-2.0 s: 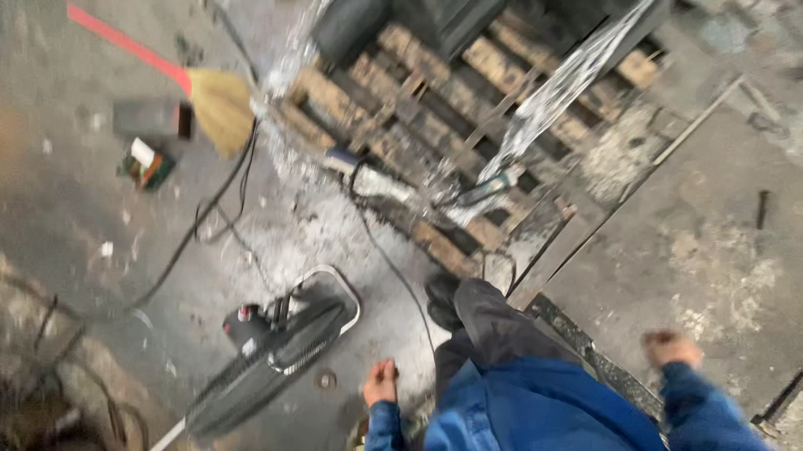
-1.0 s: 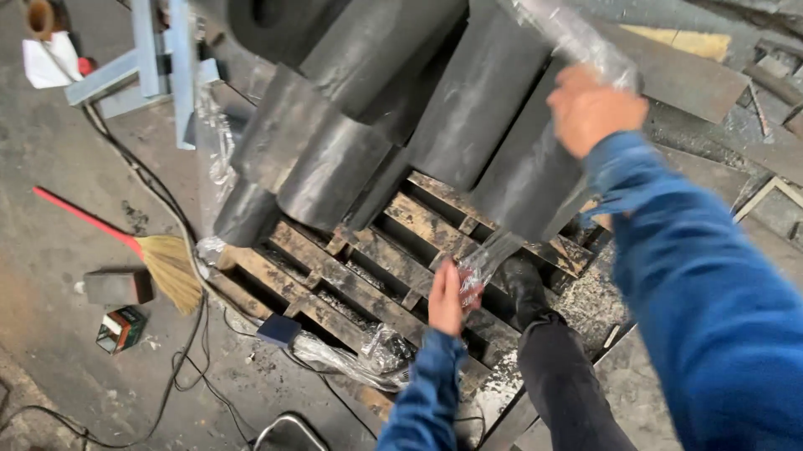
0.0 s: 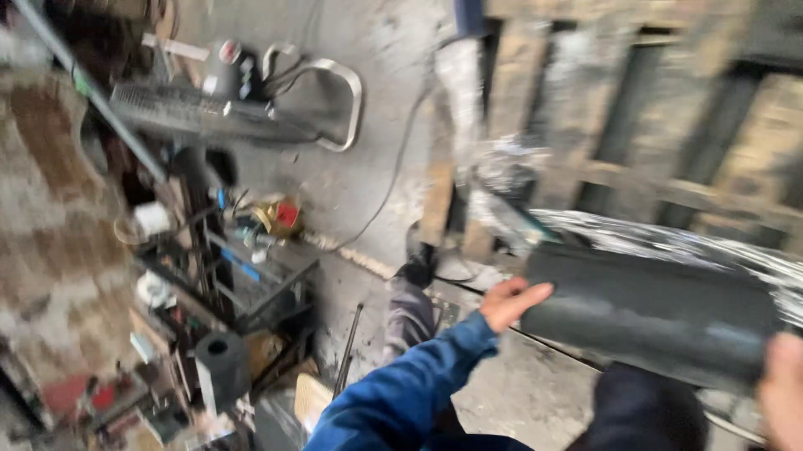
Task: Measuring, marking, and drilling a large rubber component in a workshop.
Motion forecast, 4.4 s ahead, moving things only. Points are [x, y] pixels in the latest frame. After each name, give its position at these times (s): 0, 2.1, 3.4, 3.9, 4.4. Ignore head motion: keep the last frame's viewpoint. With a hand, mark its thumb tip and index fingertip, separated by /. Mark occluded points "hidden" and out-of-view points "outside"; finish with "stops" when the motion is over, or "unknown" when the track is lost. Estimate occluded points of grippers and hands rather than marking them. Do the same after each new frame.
black rubber block with bore: [646, 313] [319, 207] stops
black rubber block with bore: hidden [629, 278] hidden [357, 186] [357, 186]
black rubber block with bore: hidden hidden outside outside [598, 200]
left hand: [545, 290]/[547, 289] [535, 255]/[534, 262] [503, 196]/[510, 186] outside [536, 192]/[533, 198]

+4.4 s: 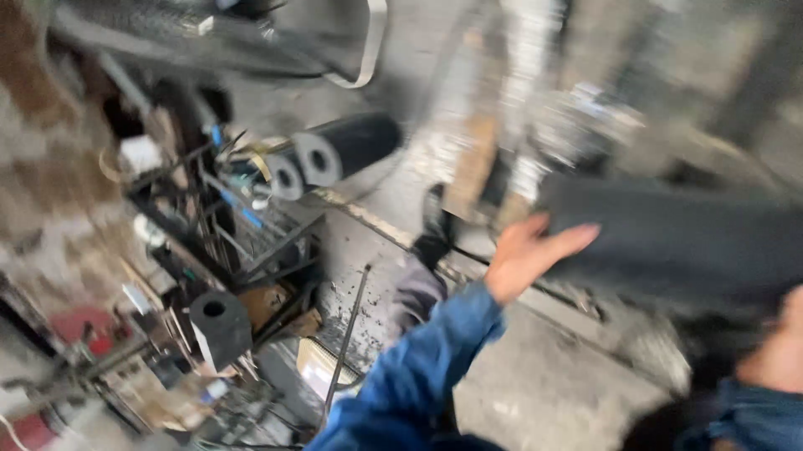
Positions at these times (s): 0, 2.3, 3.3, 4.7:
black rubber block with bore: [678, 244] [366, 214] stops
black rubber block with bore: hidden outside [379, 86] [388, 106]
left hand: [590, 240]/[580, 234] outside/[781, 344] [382, 123]/[372, 120] [757, 361]/[700, 330]
right hand: [742, 273]/[727, 251] outside outside [795, 321]/[779, 316]

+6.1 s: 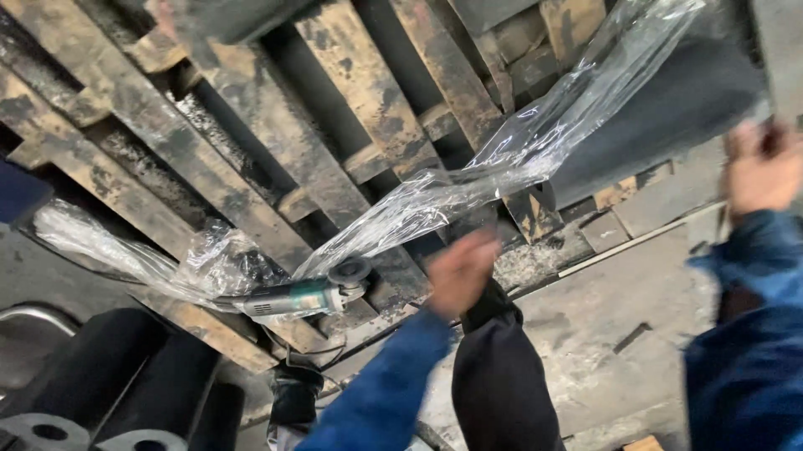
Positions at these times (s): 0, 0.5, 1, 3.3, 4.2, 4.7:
black rubber block with bore: [659, 119] [553, 178] [351, 316] outside stops
black rubber block with bore: hidden hidden hidden [398, 244] outside outside
left hand: [489, 256]/[490, 236] [500, 198]/[512, 203] [240, 426]/[261, 426] [258, 360]/[264, 344] outside outside

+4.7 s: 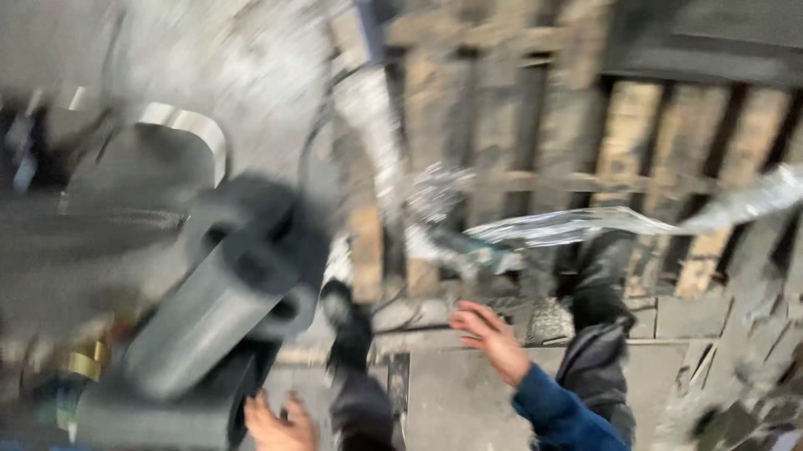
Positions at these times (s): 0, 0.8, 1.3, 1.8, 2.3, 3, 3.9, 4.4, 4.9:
black rubber block with bore: hidden [766, 29] [694, 128] [397, 371] [244, 435] outside [113, 449] outside outside
left hand: [289, 391]/[260, 394] [756, 44]/[721, 33] [685, 167]/[652, 162] [410, 442]/[363, 438] outside outside outside outside outside
right hand: [469, 312]/[461, 303] [704, 273]/[681, 262] [688, 272]/[679, 278] [473, 329]/[462, 334] [307, 363]/[305, 362] [203, 441]/[207, 418] [167, 397]/[173, 366] unknown

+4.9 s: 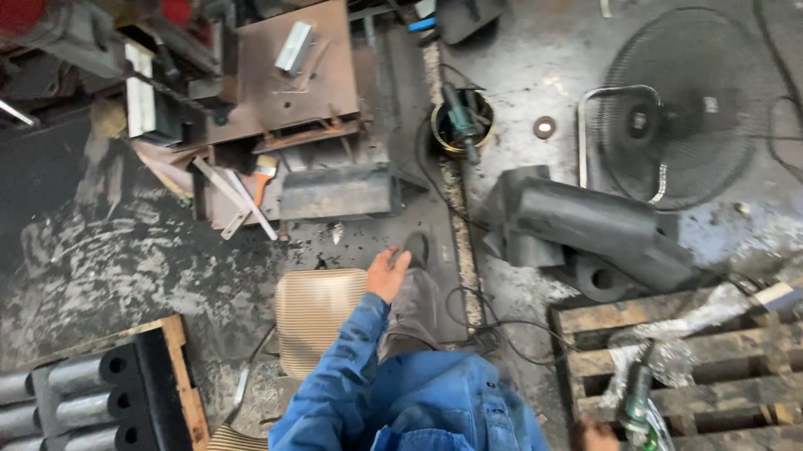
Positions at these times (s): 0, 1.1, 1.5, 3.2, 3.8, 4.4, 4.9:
floor fan with wire cage: [675, 110] [675, 110] [683, 111] [625, 155] [613, 133] [600, 108] [600, 108]
left hand: [406, 257]/[399, 250] [300, 190]/[285, 182] [350, 130]/[335, 117] [365, 123]/[344, 110] [361, 127]/[344, 108] [364, 112]/[351, 93] [346, 127]/[343, 122]
right hand: [583, 399]/[579, 410] [560, 217]/[574, 216] [712, 147]/[718, 151] [673, 96]/[673, 100] unknown

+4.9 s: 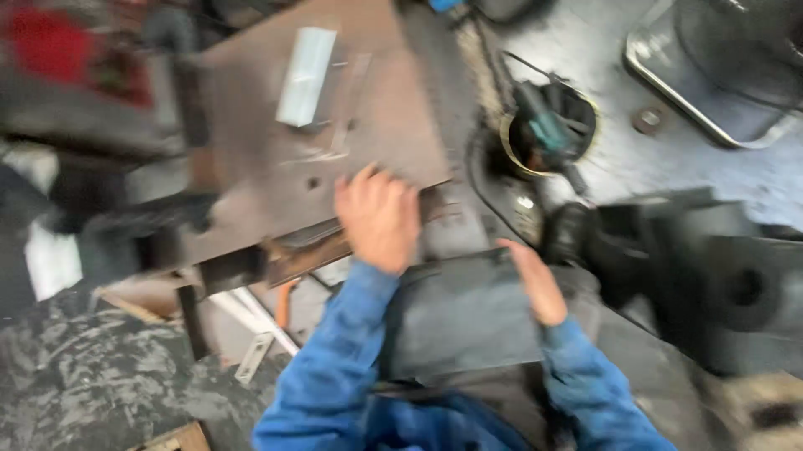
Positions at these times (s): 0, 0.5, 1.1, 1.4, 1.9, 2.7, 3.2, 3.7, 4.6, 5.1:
white measuring tape strip: [270, 323] [270, 323] [270, 323] [270, 323] [238, 314] [497, 360] [468, 339] [466, 341] [455, 341] [430, 369]
left hand: [412, 198]/[406, 192] [266, 406]/[240, 392] outside outside/[277, 449] [296, 362]/[300, 354] [312, 399]/[314, 385] [298, 372]/[297, 358] [309, 372]/[311, 364] [315, 372]/[314, 365] [314, 375]/[316, 368]
right hand: [518, 256]/[503, 246] [536, 368]/[558, 349] [567, 381]/[573, 366] [593, 342]/[602, 334] [537, 404]/[552, 390] [570, 356]/[568, 330] [565, 325]/[561, 318] [556, 327]/[547, 322] [561, 318]/[554, 305] unknown

